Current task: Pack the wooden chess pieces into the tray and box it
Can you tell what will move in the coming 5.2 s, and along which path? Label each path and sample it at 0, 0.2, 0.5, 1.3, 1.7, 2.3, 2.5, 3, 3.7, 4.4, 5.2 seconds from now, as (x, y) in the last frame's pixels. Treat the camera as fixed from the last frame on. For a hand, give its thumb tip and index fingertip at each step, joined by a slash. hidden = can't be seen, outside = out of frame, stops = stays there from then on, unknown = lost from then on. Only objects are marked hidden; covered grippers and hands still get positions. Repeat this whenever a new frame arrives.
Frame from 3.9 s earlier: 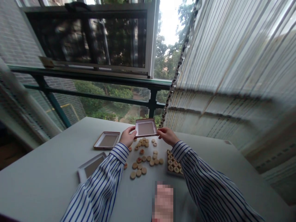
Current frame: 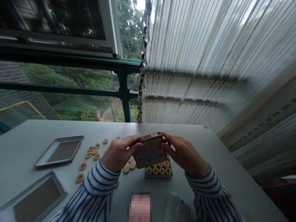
printed Chinese chess box lid: (150, 151) (152, 154) (151, 152) (150, 154) (149, 148) (150, 149) (152, 149) (151, 150) (154, 154) (151, 150) (150, 142)
left hand: (140, 145)/(143, 138) (141, 145)/(143, 138) (142, 147)/(142, 135) (141, 146)/(147, 138) (136, 142)/(139, 133) (142, 148)/(143, 137) (144, 149)/(147, 141) (141, 147)/(146, 140) (143, 154)/(151, 137) (141, 147)/(141, 129) (139, 138)/(134, 125)
right hand: (163, 145)/(160, 133) (164, 144)/(160, 135) (163, 146)/(159, 136) (159, 150)/(156, 141) (165, 146)/(162, 136) (164, 147)/(160, 139) (162, 149)/(158, 141) (164, 146)/(158, 138) (162, 148)/(155, 140) (166, 142)/(163, 134) (164, 144)/(162, 130)

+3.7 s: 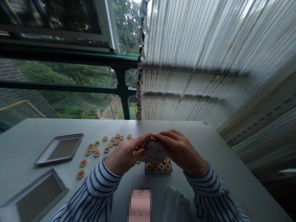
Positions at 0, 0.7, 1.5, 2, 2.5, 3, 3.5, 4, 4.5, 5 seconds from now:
printed Chinese chess box lid: (153, 150) (151, 146) (150, 139) (156, 131) (159, 133) (157, 133) (155, 137) (159, 137) stops
left hand: (143, 150)/(151, 134) (140, 143)/(140, 126) (138, 135)/(133, 122) (144, 150)/(147, 133) (144, 147)/(152, 139) (140, 144)/(146, 133) (139, 143)/(142, 131) (145, 136)/(145, 128) (149, 136)/(149, 130) (148, 137)/(149, 131)
right hand: (161, 144)/(155, 136) (166, 138)/(162, 131) (164, 140)/(161, 126) (169, 133)/(170, 123) (173, 133)/(171, 127) (175, 136)/(171, 129) (171, 143)/(166, 134) (176, 138)/(172, 131) (173, 137)/(170, 131) (172, 139)/(169, 134)

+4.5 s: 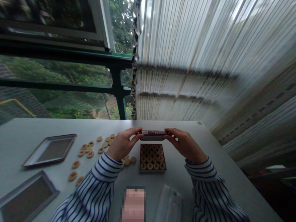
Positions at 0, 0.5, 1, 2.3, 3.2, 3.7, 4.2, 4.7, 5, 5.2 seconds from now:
printed Chinese chess box lid: (153, 134) (153, 136) (153, 138) (154, 140) (154, 141) (154, 143) (154, 144) (153, 148) (154, 150) (153, 151)
left hand: (143, 135)/(143, 129) (142, 136)/(143, 131) (143, 138)/(143, 133) (143, 141)/(144, 136) (143, 142)/(145, 137) (142, 145)/(144, 140) (142, 147)/(144, 142) (141, 151)/(143, 145) (141, 154)/(143, 148) (141, 155)/(143, 149)
right hand: (167, 136)/(164, 130) (166, 138)/(163, 133) (165, 139)/(162, 134) (166, 142)/(163, 139) (167, 145)/(163, 141) (167, 147)/(164, 143) (167, 148)/(164, 144) (167, 153)/(165, 148) (167, 156)/(165, 151) (167, 158)/(165, 153)

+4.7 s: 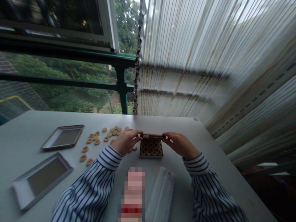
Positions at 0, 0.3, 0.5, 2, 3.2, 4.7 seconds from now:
printed Chinese chess box lid: (152, 136) (152, 138) (152, 139) (152, 142) (151, 144) (151, 145)
left hand: (142, 138)/(144, 134) (141, 141)/(144, 136) (141, 142)/(143, 137) (141, 152)/(144, 148) (140, 155)/(144, 152) (142, 157)/(144, 151)
right hand: (164, 141)/(162, 137) (164, 143)/(162, 139) (164, 145)/(162, 141) (164, 154)/(162, 149) (164, 156)/(161, 153) (163, 157)/(160, 154)

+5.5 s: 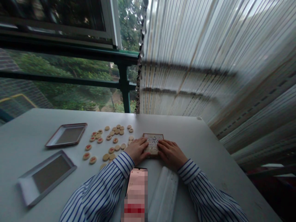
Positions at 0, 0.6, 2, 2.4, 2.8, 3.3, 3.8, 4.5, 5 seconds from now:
left hand: (148, 153)/(149, 144) (150, 145)/(151, 138) (149, 152)/(149, 141) (145, 149)/(146, 143) (147, 146)/(149, 143) (147, 141)/(149, 137) (147, 139)/(147, 136) (147, 141)/(145, 136) (149, 140)/(145, 135)
right hand: (160, 153)/(157, 145) (155, 144)/(152, 136) (160, 147)/(159, 138) (163, 148)/(161, 144) stops

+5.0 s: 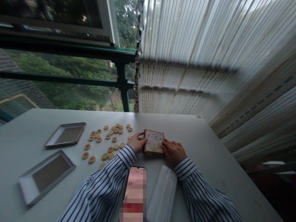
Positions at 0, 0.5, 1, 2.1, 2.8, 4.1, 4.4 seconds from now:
printed Chinese chess box lid: (154, 142) (154, 142) (154, 142) (157, 142) (161, 141) (181, 137) (185, 135)
box tray filled with wooden chess pieces: (154, 154) (154, 154) (154, 155) (158, 155) (161, 154) (182, 148) (186, 146)
left hand: (148, 139)/(144, 133) (148, 139)/(145, 133) (147, 139)/(144, 133) (149, 140)/(148, 136) (152, 139)/(151, 138) (174, 135)/(169, 132) (178, 132)/(173, 131)
right hand: (163, 147)/(162, 142) (164, 147)/(162, 142) (166, 144)/(164, 140) (168, 140)/(167, 137) (172, 139)/(170, 136) (190, 134)/(189, 133) (193, 132)/(192, 131)

